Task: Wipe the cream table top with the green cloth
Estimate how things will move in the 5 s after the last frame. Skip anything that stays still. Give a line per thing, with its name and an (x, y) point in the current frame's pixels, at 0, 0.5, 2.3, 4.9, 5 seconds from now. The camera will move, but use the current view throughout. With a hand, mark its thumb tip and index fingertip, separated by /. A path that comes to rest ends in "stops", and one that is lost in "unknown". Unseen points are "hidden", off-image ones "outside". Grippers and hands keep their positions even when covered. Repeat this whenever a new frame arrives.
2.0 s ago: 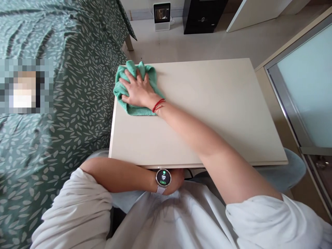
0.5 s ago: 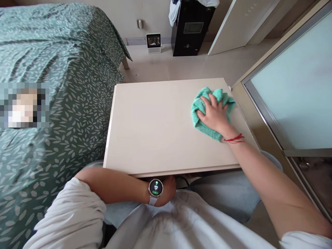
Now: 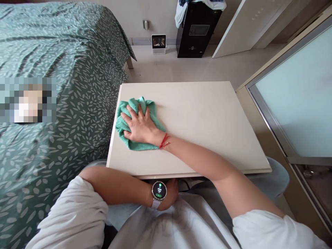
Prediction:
mint green cloth: (137, 124) (135, 135) (120, 145) (172, 155) (199, 155)
right hand: (125, 130)/(120, 114) (128, 145)/(116, 133) (111, 160)/(99, 149) (160, 173)/(150, 152) (186, 169)/(176, 148)

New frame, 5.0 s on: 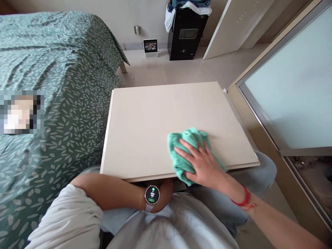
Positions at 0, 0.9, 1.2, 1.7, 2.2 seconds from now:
mint green cloth: (192, 154) (218, 97) (202, 92) (136, 97) (118, 123)
right hand: (181, 169)/(170, 149) (208, 90)/(213, 83) (190, 87)/(193, 81) (124, 100)/(123, 89) (111, 132)/(100, 126)

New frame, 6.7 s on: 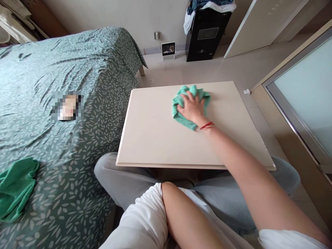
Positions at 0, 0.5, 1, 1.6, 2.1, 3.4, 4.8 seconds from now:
mint green cloth: (190, 106) (214, 107) (139, 119) (179, 114) (241, 125) (144, 136) (153, 142)
right hand: (179, 105)/(180, 96) (202, 103)/(209, 96) (129, 125)/(126, 113) (169, 116)/(166, 104) (228, 117)/(236, 108) (133, 145)/(130, 128) (137, 144)/(140, 127)

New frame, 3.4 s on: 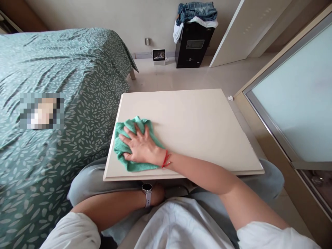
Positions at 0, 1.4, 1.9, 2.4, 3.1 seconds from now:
mint green cloth: (136, 144) (146, 150) (124, 163) (202, 157) (225, 112)
right hand: (124, 154)/(120, 136) (128, 153)/(131, 134) (111, 183)/(103, 164) (189, 168)/(182, 148) (216, 109)/(218, 99)

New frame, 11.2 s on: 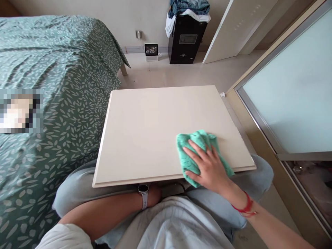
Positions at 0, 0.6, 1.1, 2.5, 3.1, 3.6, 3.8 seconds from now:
mint green cloth: (201, 157) (222, 119) (192, 99) (164, 94) (215, 103) (222, 118) (214, 105)
right hand: (183, 168)/(180, 148) (209, 111)/(213, 104) (177, 94)/(181, 88) (150, 96)/(150, 88) (204, 96)/(207, 92) (209, 111)/(213, 105) (201, 97)/(206, 94)

